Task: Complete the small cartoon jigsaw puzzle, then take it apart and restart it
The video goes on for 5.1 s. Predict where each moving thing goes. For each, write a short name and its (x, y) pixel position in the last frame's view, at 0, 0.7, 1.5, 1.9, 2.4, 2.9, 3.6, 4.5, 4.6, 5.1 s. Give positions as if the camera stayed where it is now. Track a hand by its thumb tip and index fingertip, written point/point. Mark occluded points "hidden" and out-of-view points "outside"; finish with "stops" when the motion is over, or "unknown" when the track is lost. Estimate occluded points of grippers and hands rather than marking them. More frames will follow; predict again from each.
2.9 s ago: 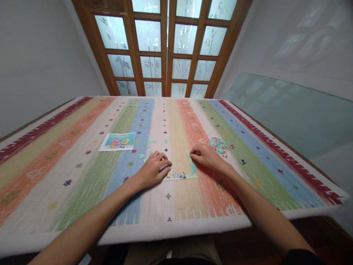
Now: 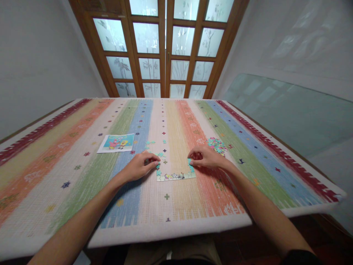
left hand: (158, 163)/(160, 164) (159, 165)/(160, 166) (161, 169)/(158, 168) (162, 171)/(157, 169) (161, 168)/(157, 168) (151, 156)/(152, 158) (159, 164)/(162, 159) (147, 155)/(148, 154) (146, 154)/(147, 154) (147, 154)/(149, 151)
right hand: (191, 163)/(190, 161) (190, 166)/(189, 161) (192, 169)/(191, 161) (194, 172)/(191, 161) (192, 166)/(192, 161) (192, 159)/(192, 161) stops

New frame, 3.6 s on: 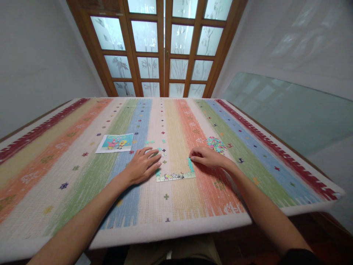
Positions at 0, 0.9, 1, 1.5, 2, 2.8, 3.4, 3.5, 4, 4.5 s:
left hand: (159, 164)/(162, 159) (146, 155)/(147, 154) (146, 154)/(146, 154) (146, 153)/(148, 150) (162, 166)/(165, 162) (152, 158)/(155, 153) (140, 154)/(144, 147) (137, 154)/(142, 148) (144, 154)/(145, 152) (145, 152)/(144, 153)

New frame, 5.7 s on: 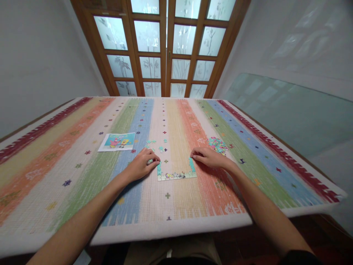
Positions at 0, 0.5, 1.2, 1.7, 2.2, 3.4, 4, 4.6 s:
turquoise puzzle piece: (161, 148) (161, 148) (161, 148) (161, 148) (161, 148) (160, 148) (178, 148) (189, 156)
left hand: (159, 162)/(159, 164) (157, 161)/(158, 161) (159, 164)/(158, 162) (160, 168)/(157, 164) (160, 168)/(157, 165) (140, 151)/(145, 151) (146, 157)/(147, 156) (145, 156)/(145, 155)
right hand: (193, 157)/(192, 161) (194, 159)/(193, 161) (193, 169)/(193, 161) (195, 173)/(193, 162) (193, 170)/(193, 162) (162, 148)/(164, 149) (179, 150)/(178, 148) (191, 158)/(189, 158)

